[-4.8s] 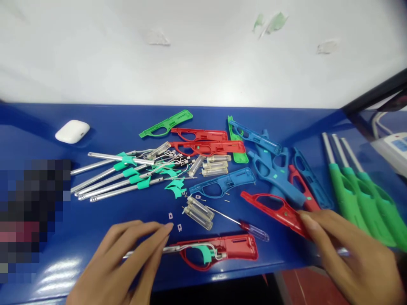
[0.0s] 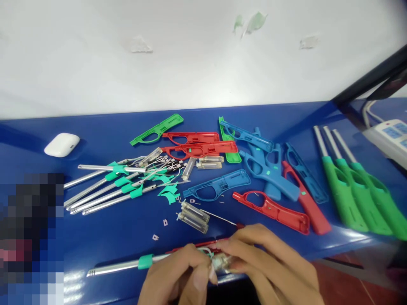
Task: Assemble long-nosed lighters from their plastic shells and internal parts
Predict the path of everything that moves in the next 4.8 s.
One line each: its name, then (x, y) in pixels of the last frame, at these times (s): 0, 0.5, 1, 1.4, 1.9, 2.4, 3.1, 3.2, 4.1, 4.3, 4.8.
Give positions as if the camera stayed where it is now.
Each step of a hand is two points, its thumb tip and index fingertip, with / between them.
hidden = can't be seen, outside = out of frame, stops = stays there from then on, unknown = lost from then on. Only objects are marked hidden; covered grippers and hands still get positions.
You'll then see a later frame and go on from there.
clear fuel tank: hidden (251, 251) (218, 263) (230, 253) (223, 250) (222, 249) stops

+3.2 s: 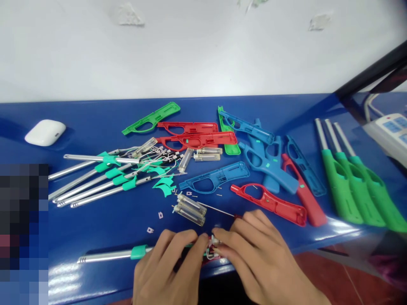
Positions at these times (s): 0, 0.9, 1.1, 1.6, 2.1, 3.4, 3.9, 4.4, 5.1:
red long-nosed lighter body with metal nozzle: (186, 249) (186, 249) (186, 249) (186, 250) (186, 252) (191, 246) (188, 243) (184, 240) (182, 248)
red lighter shell cover: (270, 202) (270, 202) (270, 202) (270, 202) (270, 202) (267, 201) (229, 254) (209, 251) (208, 247)
clear fuel tank: (217, 241) (217, 241) (217, 242) (216, 241) (230, 247) (229, 238) (229, 238) hidden hidden
left hand: (187, 244)/(206, 239) (187, 248)/(205, 239) (188, 247)/(203, 240) (186, 249)/(203, 241) (192, 269)/(201, 251) (193, 254)/(211, 246) unknown
right hand: (229, 244)/(212, 236) (228, 242)/(215, 237) (229, 241)/(215, 236) (223, 244)/(214, 232) (232, 255)/(221, 248) (278, 217)/(270, 199) (282, 259)/(253, 247) (246, 268)/(219, 240) (228, 258)/(214, 235)

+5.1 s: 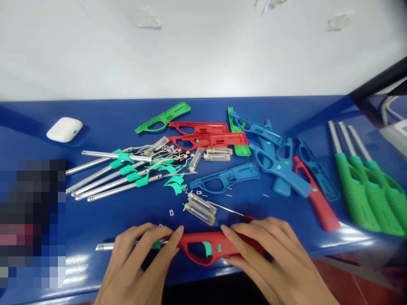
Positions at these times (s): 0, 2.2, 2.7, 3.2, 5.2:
red long-nosed lighter body with metal nozzle: (191, 246) hidden (186, 259) (192, 253) hidden
red lighter shell cover: (218, 246) hidden (214, 261) (218, 252) hidden
screwdriver with red and purple handle: (245, 217) (245, 217) (245, 217) (245, 217) (301, 208)

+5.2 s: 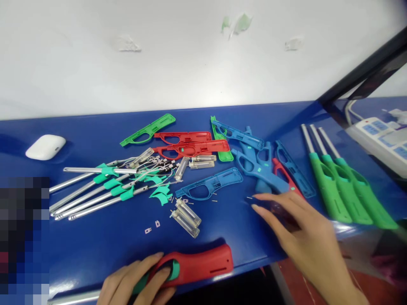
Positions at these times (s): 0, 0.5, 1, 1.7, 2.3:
screwdriver with red and purple handle: (277, 208) (270, 207) (261, 234) (244, 247) (240, 251)
small screw: (249, 198) (250, 206) (237, 235) (225, 242) (221, 247)
right hand: (259, 209)/(258, 202) (256, 204)/(254, 206) (249, 227)/(245, 233) (248, 239)/(232, 242) (241, 241)/(226, 246)

